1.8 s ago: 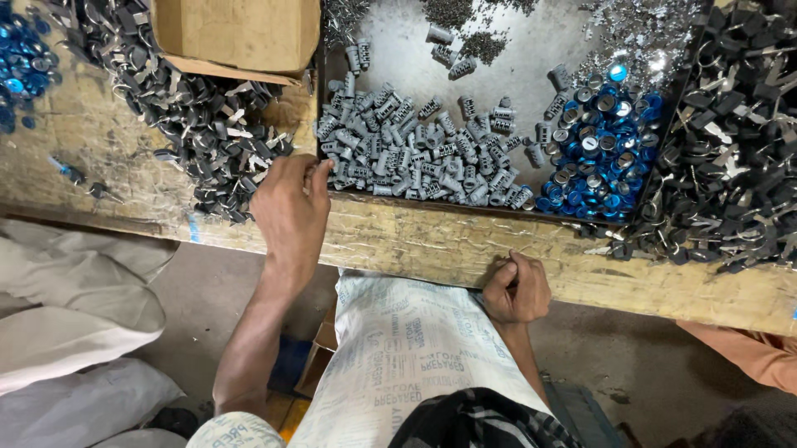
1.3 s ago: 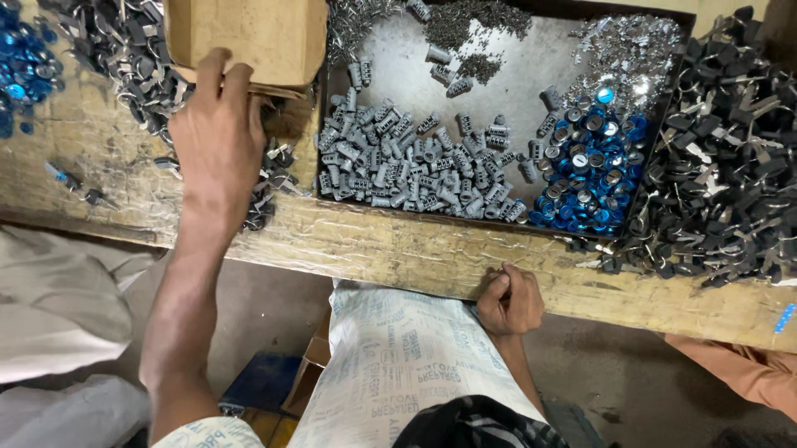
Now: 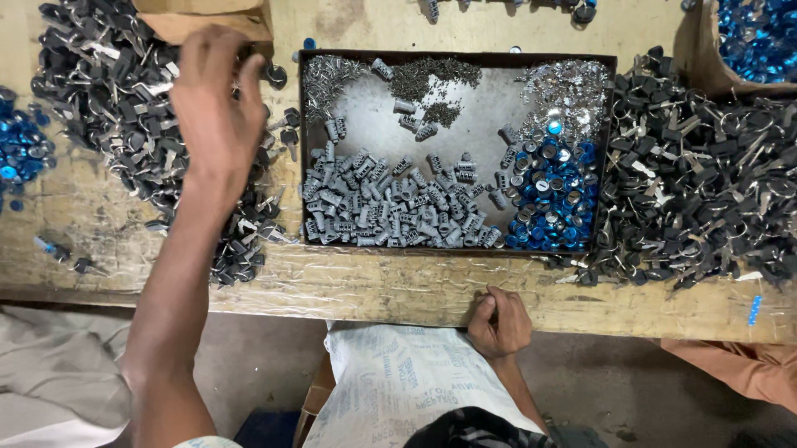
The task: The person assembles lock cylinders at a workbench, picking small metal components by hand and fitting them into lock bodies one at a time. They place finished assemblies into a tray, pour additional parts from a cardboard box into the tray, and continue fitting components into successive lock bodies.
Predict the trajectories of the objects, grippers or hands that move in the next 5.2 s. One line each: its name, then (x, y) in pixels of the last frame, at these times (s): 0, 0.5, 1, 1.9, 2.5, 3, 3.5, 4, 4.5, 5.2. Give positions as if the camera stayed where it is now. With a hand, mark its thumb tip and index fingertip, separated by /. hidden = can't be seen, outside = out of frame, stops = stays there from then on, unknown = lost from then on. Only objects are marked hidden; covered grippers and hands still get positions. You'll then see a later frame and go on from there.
grey slotted lock cylinder: (381, 70) (388, 73) (353, 73) hidden hidden hidden hidden hidden hidden hidden
left hand: (248, 49)/(246, 25) (372, 65)/(396, 40) (358, 84)/(348, 75) (344, 123)/(342, 108) (344, 150)/(346, 128) (343, 221)/(346, 199) (329, 127)/(337, 107) (375, 127)/(380, 110) (397, 130)/(410, 115) (397, 225)/(410, 210)

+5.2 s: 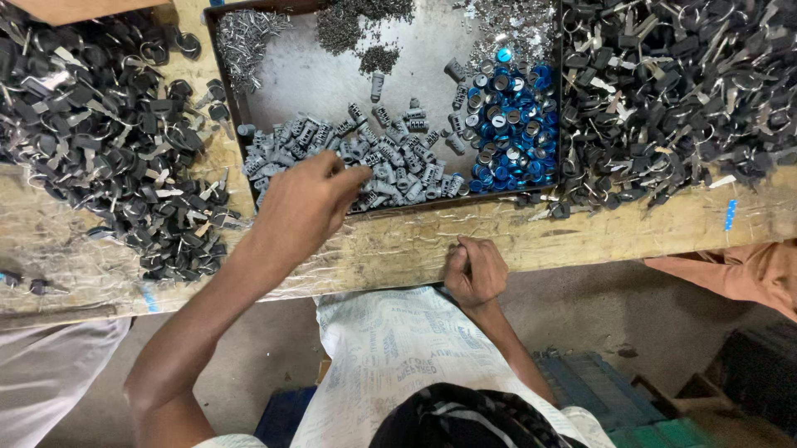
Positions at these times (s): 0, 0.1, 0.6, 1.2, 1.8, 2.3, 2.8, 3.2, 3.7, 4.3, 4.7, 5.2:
left hand: (353, 189)/(363, 171) (355, 204)/(373, 185) (376, 90)/(353, 94) (397, 101)/(377, 105) (403, 184)/(384, 177) (377, 242)/(371, 239) (401, 249)/(414, 247) (399, 244)/(403, 238) (396, 237)/(397, 232) (427, 272)/(431, 271) (445, 283)/(444, 283) (444, 286)/(445, 284)
right hand: (462, 234)/(460, 226) (461, 234)/(460, 226) (476, 155)/(482, 131) (430, 93)/(438, 81) (433, 187)/(433, 166) (470, 65)/(474, 61) (431, 225)/(424, 225) (443, 154)/(442, 148) (432, 67)/(432, 58) (438, 279)/(440, 270) (455, 289)/(456, 284) (456, 288)/(462, 278)

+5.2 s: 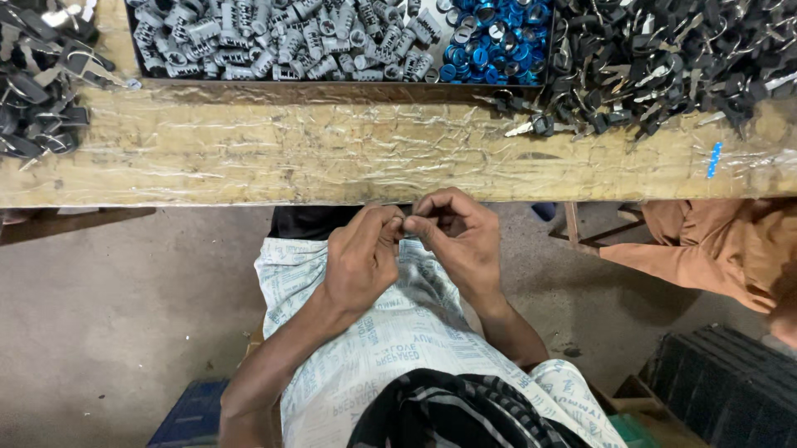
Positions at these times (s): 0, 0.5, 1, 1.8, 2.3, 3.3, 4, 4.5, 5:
left hand: (395, 219)/(397, 217) (268, 155)/(285, 163) (261, 143)/(280, 152) (272, 152)/(289, 156) (308, 150)/(323, 160) (342, 160)/(344, 164) (339, 154)/(348, 159) (329, 159)/(340, 164) (358, 196)/(372, 198)
right hand: (409, 222)/(417, 213) (399, 97)/(416, 75) (436, 107)/(421, 85) (436, 151)/(422, 127) outside outside outside (315, 58)/(313, 51) (368, 199)/(376, 191)

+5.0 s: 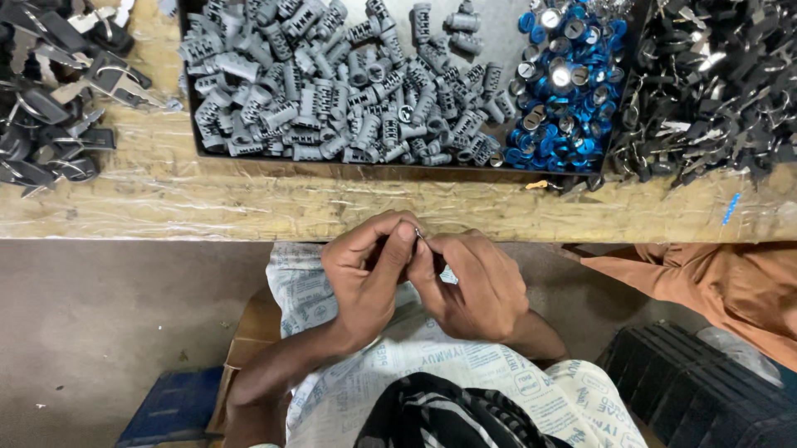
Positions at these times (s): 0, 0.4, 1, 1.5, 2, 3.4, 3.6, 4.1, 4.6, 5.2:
grey slotted lock cylinder: (462, 22) (462, 22) (462, 22) (483, 25) (455, 224) (433, 237) (421, 241) (421, 216) (426, 215) (413, 266)
blue metal lock cap: hidden hidden hidden hidden hidden hidden hidden hidden outside (426, 263)
left hand: (404, 231)/(416, 232) (404, 233)/(413, 233) (412, 227)/(420, 223) (416, 218)/(419, 219) (424, 224)/(439, 237) (430, 240)/(428, 224) (425, 241)/(416, 227) (406, 216)/(419, 208) (408, 217)/(421, 210) (412, 264)/(409, 251)
right hand: (421, 241)/(436, 236) (441, 247)/(434, 231) (427, 230)/(427, 214) (485, 36)/outside (465, 223)/(472, 202) (432, 246)/(444, 225) (412, 256)/(429, 233) (530, 43)/(538, 34) (523, 37)/(527, 18) (439, 272)/(450, 256)

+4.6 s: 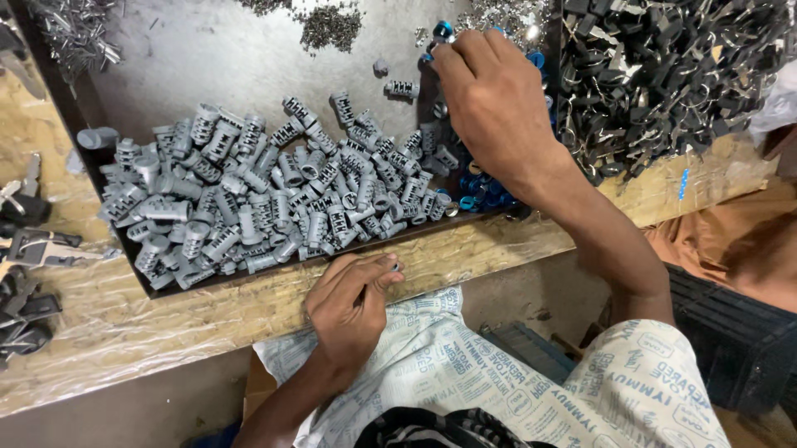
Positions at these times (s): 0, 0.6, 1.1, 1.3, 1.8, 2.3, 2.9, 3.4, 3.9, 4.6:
grey slotted lock cylinder: (395, 266) (401, 315) (421, 308) (406, 285) (421, 292) (393, 309) (389, 272) (403, 265) (395, 263) (392, 269)
blue metal lock cap: (442, 35) (419, 314) (431, 306) (416, 283) (427, 289) (398, 307) (392, 270) (406, 262) (405, 264) (401, 273)
black-headed keys on a ring: hidden (548, 204) (548, 204) (548, 204) (491, 267) (428, 302) (420, 266) (420, 256) (423, 252) (410, 265)
left hand: (379, 269)/(389, 262) (394, 311)/(388, 300) (419, 302)/(422, 293) (400, 281)/(399, 271) (413, 282)/(412, 276) (381, 299)/(391, 285) (388, 267)/(386, 259) (403, 263)/(406, 250) (390, 289)/(413, 260) (386, 292)/(389, 272)
right hand: (446, 77)/(445, 61) (420, 318)/(426, 304) (423, 314)/(433, 301) (513, 230)/(532, 208) (491, 276)/(496, 259) (418, 301)/(435, 298) (415, 276)/(430, 266) (437, 264)/(434, 243) (457, 46)/(448, 34) (418, 238)/(422, 241)

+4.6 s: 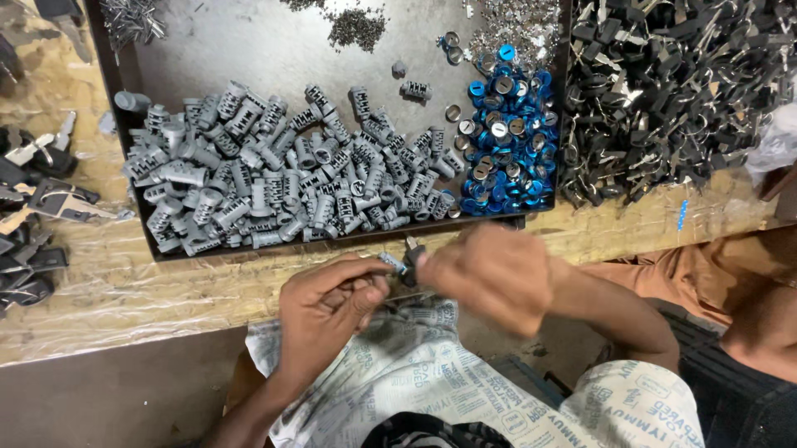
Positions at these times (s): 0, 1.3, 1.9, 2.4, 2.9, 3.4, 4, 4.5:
left hand: (383, 291)/(388, 271) (332, 293)/(384, 247) (376, 296)/(385, 286) (364, 266)/(368, 259) (374, 275)/(382, 276) (397, 288)/(402, 295) (383, 274)/(381, 272) (363, 251)/(367, 254)
right hand: (420, 238)/(424, 243) (388, 306)/(383, 289) (419, 267)/(407, 259) (411, 30)/(409, 19) (433, 249)/(425, 254) (422, 287)/(415, 288) (396, 252)/(396, 240) (239, 0)/outside

